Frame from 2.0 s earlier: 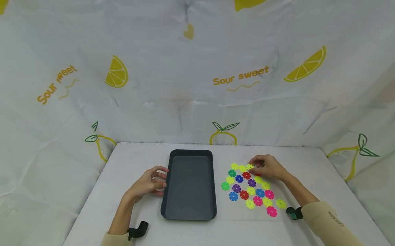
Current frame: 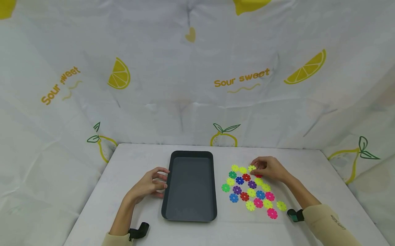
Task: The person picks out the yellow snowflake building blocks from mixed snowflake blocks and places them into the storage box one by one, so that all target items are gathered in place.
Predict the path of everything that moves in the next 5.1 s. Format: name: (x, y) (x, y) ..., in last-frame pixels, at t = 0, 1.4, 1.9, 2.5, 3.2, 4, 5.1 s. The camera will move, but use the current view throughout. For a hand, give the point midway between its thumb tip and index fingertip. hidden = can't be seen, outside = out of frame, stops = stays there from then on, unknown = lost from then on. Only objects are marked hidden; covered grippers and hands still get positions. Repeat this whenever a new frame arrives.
yellow snowflake block: (252, 168) (231, 159) (213, 158) (193, 158) (179, 157) (178, 161) (178, 161)
right hand: (256, 171) (236, 160) (218, 160) (198, 158) (183, 158) (182, 162) (185, 159)

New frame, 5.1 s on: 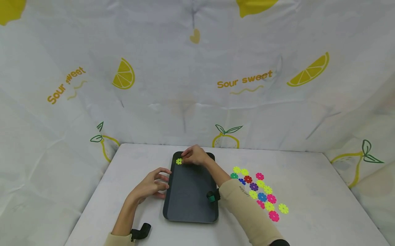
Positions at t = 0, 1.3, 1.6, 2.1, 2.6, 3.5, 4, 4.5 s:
right hand: (186, 160) (212, 153) (224, 156) (238, 167) (241, 172) stops

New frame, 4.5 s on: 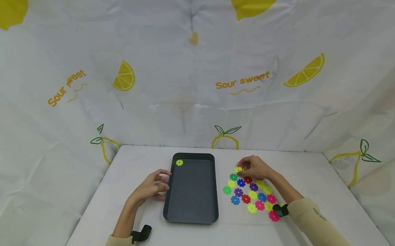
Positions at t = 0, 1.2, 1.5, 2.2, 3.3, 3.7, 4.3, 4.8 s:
yellow snowflake block: (238, 169) (221, 159) (211, 159) (189, 160) (179, 166) (180, 170) stops
right hand: (243, 172) (226, 161) (216, 160) (193, 161) (183, 168) (183, 171) (183, 170) (185, 168)

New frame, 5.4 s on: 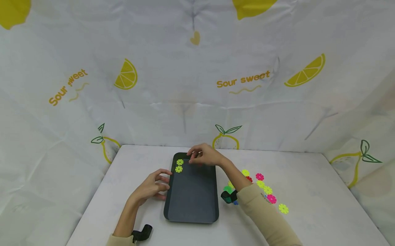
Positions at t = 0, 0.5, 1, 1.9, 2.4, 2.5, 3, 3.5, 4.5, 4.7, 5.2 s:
yellow snowflake block: (232, 184) (232, 184) (232, 184) (232, 184) (232, 184) (232, 184) (232, 183) (232, 183) (228, 172) (223, 170) (207, 166)
right hand: (193, 160) (211, 158) (227, 167) (237, 185) (237, 186) (237, 186) (237, 186) (236, 186) (233, 175) (229, 172) (211, 168)

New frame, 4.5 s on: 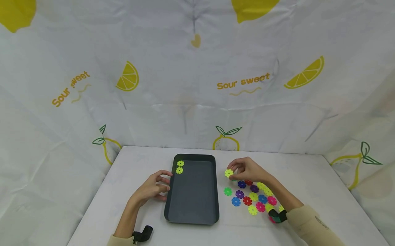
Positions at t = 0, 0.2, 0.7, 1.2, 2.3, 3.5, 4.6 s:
yellow snowflake block: (228, 174) (224, 171) (207, 167) (190, 165) (178, 175) (177, 179) (178, 179)
right hand: (234, 176) (229, 173) (211, 169) (194, 167) (182, 176) (182, 179) (191, 168)

